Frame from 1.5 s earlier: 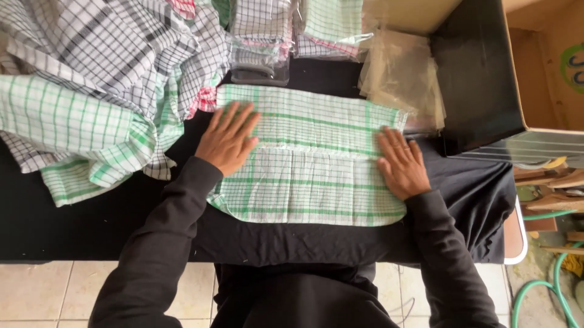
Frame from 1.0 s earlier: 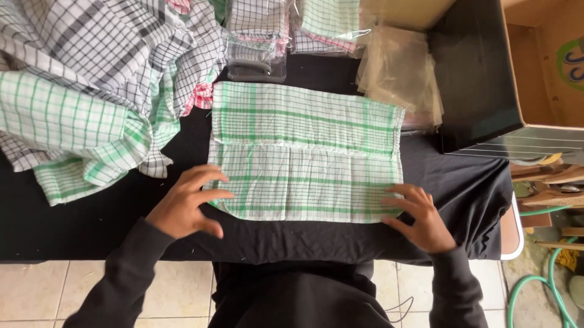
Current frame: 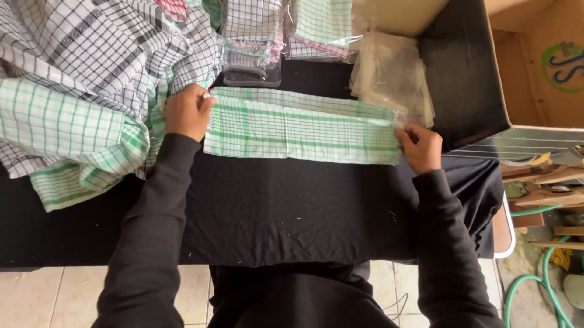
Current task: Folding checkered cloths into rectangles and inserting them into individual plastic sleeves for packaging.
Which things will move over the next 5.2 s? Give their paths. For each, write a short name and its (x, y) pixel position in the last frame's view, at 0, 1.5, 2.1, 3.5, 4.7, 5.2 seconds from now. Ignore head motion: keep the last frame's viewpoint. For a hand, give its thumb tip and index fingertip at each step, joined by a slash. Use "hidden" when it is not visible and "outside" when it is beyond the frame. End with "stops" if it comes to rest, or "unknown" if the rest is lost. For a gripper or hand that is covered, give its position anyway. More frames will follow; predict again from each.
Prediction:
green and white checkered cloth: (303, 129) (300, 152) stops
left hand: (214, 99)/(205, 98) (202, 163)/(202, 139) (223, 127)/(219, 121) (259, 118)/(267, 116) (279, 145)/(279, 118) (235, 132)/(230, 106)
right hand: (397, 130)/(401, 137) (393, 175)/(398, 162) (391, 133)/(394, 133) (351, 128)/(348, 120) (329, 149)/(331, 123) (353, 151)/(356, 125)

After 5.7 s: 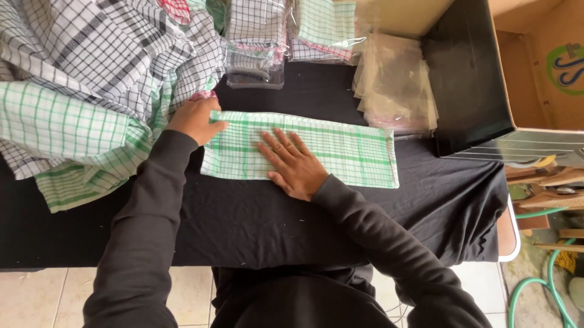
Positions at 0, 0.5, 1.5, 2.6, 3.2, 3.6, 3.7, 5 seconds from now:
green and white checkered cloth: (299, 149) (324, 146) (353, 153) (311, 150) (306, 148) (306, 148) (306, 148) (326, 142)
left hand: (226, 123)/(218, 110) (280, 98)/(285, 83) (315, 175)/(317, 154) (271, 185)/(274, 171) (295, 152)/(293, 124) (271, 138)/(254, 114) (275, 140)/(256, 132) (322, 177)/(341, 144)
right hand: (266, 176)/(256, 144) (299, 109)/(279, 111) (393, 153)/(394, 153) (354, 146)/(360, 143) (328, 153)/(335, 126) (328, 147)/(336, 120) (310, 153)/(316, 125) (320, 135)/(321, 133)

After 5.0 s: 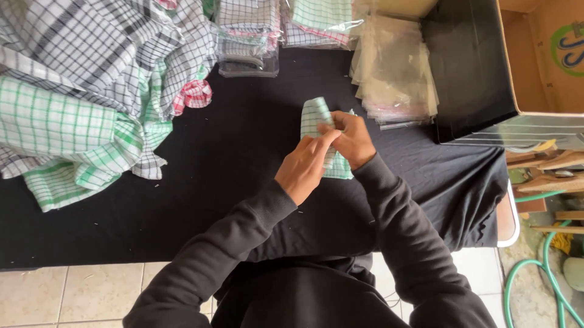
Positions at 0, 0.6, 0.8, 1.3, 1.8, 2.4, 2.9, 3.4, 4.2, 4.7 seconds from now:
green and white checkered cloth: (323, 132) (334, 136) (334, 140) stops
clear plastic sleeve: hidden hidden hidden hidden hidden (397, 66) (394, 67) (390, 43) (304, 85) (328, 139)
left hand: (320, 168)/(338, 134) (324, 166)/(329, 170) (320, 174)/(326, 172) (333, 191)/(340, 173) (335, 194)/(351, 166) (309, 146)/(316, 138) (308, 144)/(314, 138) (313, 102)/(311, 85) (279, 81)/(282, 84) (289, 113)/(322, 107)
right hand: (316, 124)/(317, 122) (345, 127)/(357, 131) (341, 134)/(358, 135) (321, 150)/(308, 126) (339, 126)/(328, 104) (390, 96)/(396, 74) (415, 84)/(418, 60) (408, 68)/(418, 59) (339, 99)/(347, 88) (353, 103)/(346, 89)

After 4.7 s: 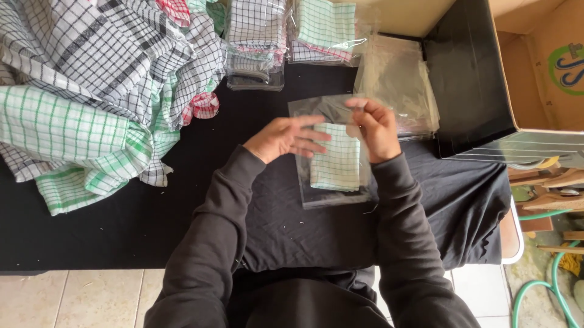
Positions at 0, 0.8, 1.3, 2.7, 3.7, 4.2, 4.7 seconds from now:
green and white checkered cloth: (336, 158) (336, 158) (336, 158) (336, 158) (335, 155) (334, 152) (308, 153)
clear plastic sleeve: (330, 150) (282, 109) (294, 114) (258, 109) (256, 107) (246, 102) (258, 105)
left hand: (293, 124)/(326, 120) (278, 100)/(283, 100) (274, 95)/(289, 86) (227, 90)/(219, 61) (232, 91)/(213, 59) (233, 92)/(199, 58) (206, 106)/(246, 70)
right hand: (356, 117)/(349, 103) (314, 140)/(302, 117) (308, 143)/(293, 118) (348, 125)/(332, 116) (336, 149)/(356, 126) (339, 132)/(333, 131) (312, 130)/(308, 134)

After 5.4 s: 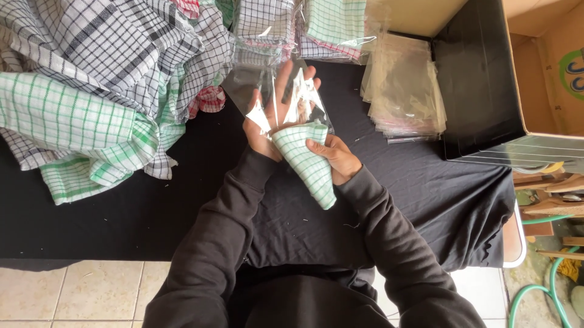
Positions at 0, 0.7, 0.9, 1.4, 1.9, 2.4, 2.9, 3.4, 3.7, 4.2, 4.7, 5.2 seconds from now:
green and white checkered cloth: (308, 159) (318, 151) (319, 149) (318, 148) (316, 155) (319, 152) (310, 132) (308, 120) (310, 113) (302, 114) (308, 120) (311, 123)
clear plastic sleeve: (278, 93) (292, 94) (295, 92) (294, 80) (297, 84) (294, 79) (282, 95) (278, 93) (285, 93) (280, 93) (290, 98) (293, 100)
left hand: (252, 89)/(286, 63) (252, 93)/(315, 93) (274, 104)/(309, 86) (309, 132)/(307, 81) (306, 128)/(318, 84) (322, 137)/(319, 89) (284, 109)/(291, 70) (293, 111)/(292, 75) (309, 121)/(308, 91) (305, 115)/(306, 99) (311, 118)/(309, 103) (314, 120)/(313, 106)
right hand: (302, 141)/(298, 141) (310, 128)/(312, 127) (312, 124)/(315, 128) (333, 118)/(328, 129) (322, 123)/(319, 136) (329, 113)/(319, 126) (322, 134)/(323, 136) (330, 132)/(333, 116) (334, 123)/(350, 109) (321, 143)/(312, 110) (326, 136)/(323, 99) (326, 136)/(318, 102)

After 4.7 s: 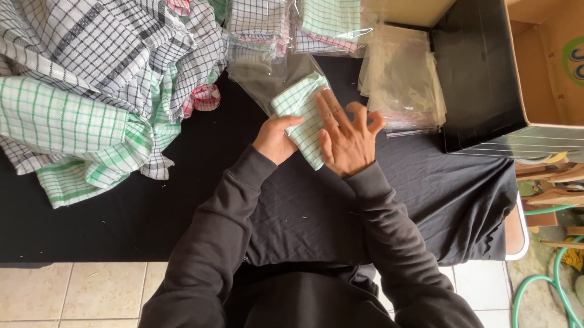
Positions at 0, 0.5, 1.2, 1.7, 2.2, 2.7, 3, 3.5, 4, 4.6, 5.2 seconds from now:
green and white checkered cloth: (304, 117) (307, 119) (299, 98) (311, 102) (287, 119) (286, 117) (272, 108) (267, 106) (267, 106) (273, 102) (273, 101)
clear plastic sleeve: (285, 95) (287, 96) (276, 92) (288, 93) (282, 110) (282, 113) (269, 105) (266, 103) (268, 104) stops
left hand: (307, 114)/(305, 99) (310, 116)/(309, 101) (291, 110)/(288, 78) (317, 139)/(318, 110) (261, 88)/(300, 82) (252, 90)/(298, 80) (232, 84)/(284, 68) (235, 74)/(262, 59) (224, 78)/(265, 73) (231, 72)/(281, 64) (226, 81)/(273, 68)
right hand: (321, 132)/(318, 94) (322, 133)/(313, 98) (323, 118)/(321, 121) (337, 109)/(323, 108) (289, 161)/(282, 127) (291, 156)/(279, 123) (291, 148)/(285, 120) (298, 142)/(285, 128) (312, 137)/(294, 115) (320, 131)/(300, 112) (310, 118)/(307, 110)

